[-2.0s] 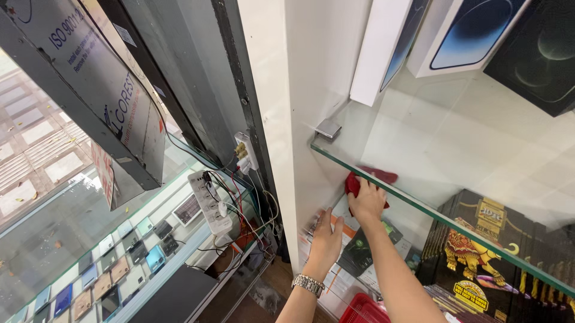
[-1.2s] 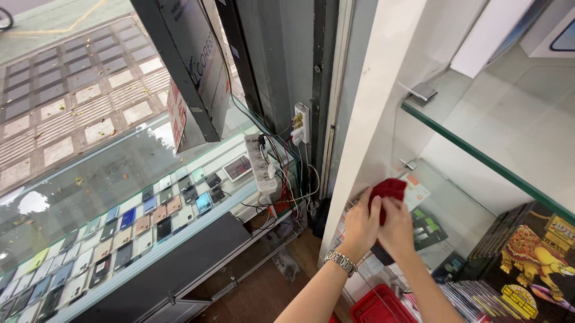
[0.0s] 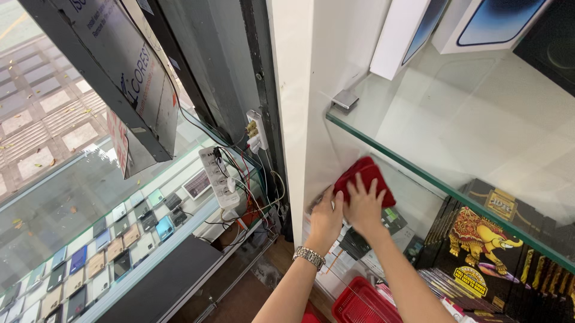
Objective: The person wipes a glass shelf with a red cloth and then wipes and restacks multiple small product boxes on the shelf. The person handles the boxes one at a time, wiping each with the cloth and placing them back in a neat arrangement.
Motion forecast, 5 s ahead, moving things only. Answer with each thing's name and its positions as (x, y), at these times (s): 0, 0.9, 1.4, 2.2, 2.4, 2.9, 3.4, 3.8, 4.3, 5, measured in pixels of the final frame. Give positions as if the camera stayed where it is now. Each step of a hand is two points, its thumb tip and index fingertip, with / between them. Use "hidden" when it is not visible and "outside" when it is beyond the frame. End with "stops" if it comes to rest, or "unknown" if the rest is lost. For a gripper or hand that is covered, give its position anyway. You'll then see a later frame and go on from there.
red cloth: (364, 179) (386, 202) (395, 194) outside outside outside outside outside outside outside
left hand: (341, 192)/(332, 183) (344, 202)/(336, 193) (341, 213)/(335, 203) (519, 250)/(512, 243) outside outside outside outside outside outside
right hand: (342, 200)/(348, 180) (358, 224)/(369, 199) (364, 202)/(382, 182) outside outside outside outside outside outside outside

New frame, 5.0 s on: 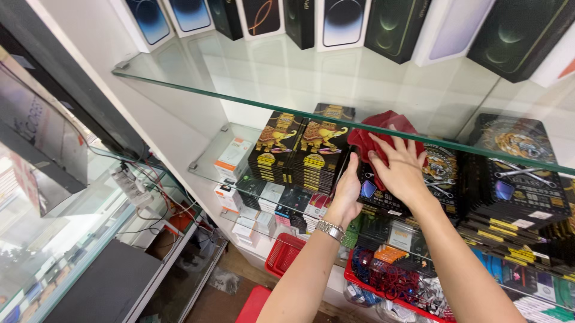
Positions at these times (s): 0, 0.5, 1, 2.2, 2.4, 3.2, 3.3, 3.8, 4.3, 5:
red cloth: (385, 139) (398, 123) (351, 153) (386, 137) (354, 162) (353, 144) (321, 155) (251, 181) (228, 164) (232, 157)
stack of black tiger-print boxes: (382, 179) (362, 177) (343, 156) (354, 177) (331, 165) (325, 171) (301, 158) (220, 156) (216, 143) (226, 137)
left hand: (350, 159)/(361, 161) (349, 180)/(349, 161) (316, 152)/(335, 152) (339, 173)/(345, 167) (323, 160)/(327, 157) (319, 170)/(322, 163) (295, 158)/(298, 151) (207, 155)/(211, 147) (202, 160)/(202, 158) (220, 152)/(212, 161)
right hand: (363, 161)/(366, 140) (394, 125)/(400, 112) (337, 186)/(342, 165) (378, 140)/(379, 132) (348, 166)/(356, 155) (345, 140)/(351, 130) (321, 155)/(335, 136) (243, 169)/(243, 168) (226, 154)/(230, 147) (228, 146)/(236, 142)

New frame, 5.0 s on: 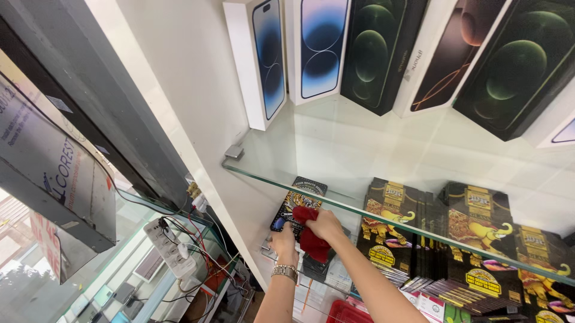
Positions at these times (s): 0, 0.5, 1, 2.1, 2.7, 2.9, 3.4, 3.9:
red cloth: (312, 235) (364, 232) outside outside outside outside (567, 256) (542, 288)
stack of black tiger-print boxes: outside outside outside outside outside outside (534, 241) (453, 236)
left hand: (289, 223)/(276, 231) (325, 215)/(319, 208) (558, 248)/(548, 237) outside outside/(555, 252) outside/(553, 242) (511, 226)/(480, 209) (421, 224)/(405, 207)
right hand: (308, 222)/(314, 214) (382, 218)/(376, 211) outside outside outside outside outside (494, 261)/(478, 239)

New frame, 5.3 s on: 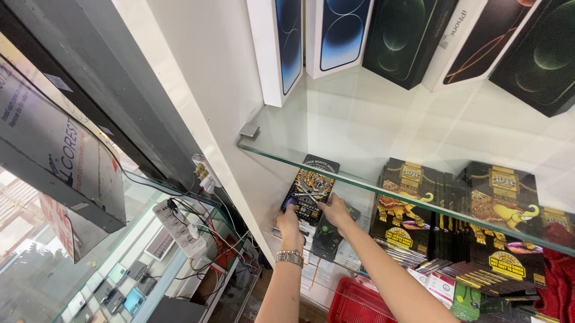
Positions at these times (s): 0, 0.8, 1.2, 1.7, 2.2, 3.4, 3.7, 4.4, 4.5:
red cloth: (557, 274) (557, 274) (564, 272) outside outside outside outside outside outside
stack of black tiger-print boxes: outside outside outside outside outside outside outside outside (571, 250)
left hand: (292, 205)/(286, 207) (531, 213)/(533, 209) outside outside outside outside outside (570, 233)/(535, 216) (548, 231)/(511, 213)
right hand: (319, 204)/(327, 196) outside outside outside outside outside outside outside outside

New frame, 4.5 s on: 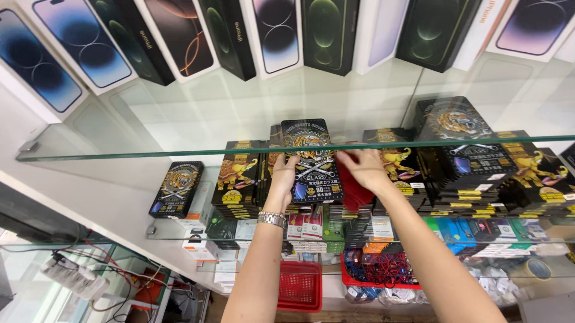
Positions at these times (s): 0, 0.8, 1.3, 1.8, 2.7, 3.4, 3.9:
stack of black tiger-print boxes: (311, 161) (193, 174) (180, 186) (181, 187) (177, 184) stops
stack of black tiger-print boxes: (464, 137) (464, 137) (464, 137) (464, 137) (464, 137) (463, 135) (363, 136)
left hand: (297, 155)/(289, 151) (154, 195)/(157, 196) (162, 207)/(170, 210) (167, 203)/(169, 202) (320, 146)/(325, 143) (448, 138)/(429, 128) (340, 125)/(352, 128)
right hand: (337, 159)/(346, 153) (203, 175)/(210, 166) (194, 187)/(201, 179) (187, 193)/(200, 179) (329, 146)/(334, 129) (497, 145)/(501, 136) (406, 145)/(401, 134)

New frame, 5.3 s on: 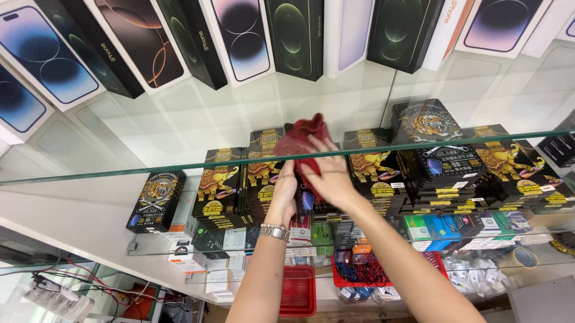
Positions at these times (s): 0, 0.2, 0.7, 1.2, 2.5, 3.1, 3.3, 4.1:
red cloth: (303, 146) (303, 160) (341, 162) (341, 174) stops
stack of black tiger-print boxes: (314, 179) (290, 156) (301, 150) (284, 154) (173, 194) (179, 205) (167, 201) (165, 200)
left hand: (288, 156)/(298, 154) (276, 153)/(286, 149) (292, 145)/(289, 144) (272, 149)/(265, 146) (149, 211)/(158, 211) (157, 220)/(160, 217) (153, 225)/(155, 220) (149, 218)/(150, 215)
right hand: (304, 171)/(307, 150) (307, 186)/(306, 167) (339, 165)/(331, 161) (333, 168)/(339, 153) (191, 204)/(191, 206) (195, 214)/(195, 214) (183, 211)/(184, 208) (168, 212)/(176, 194)

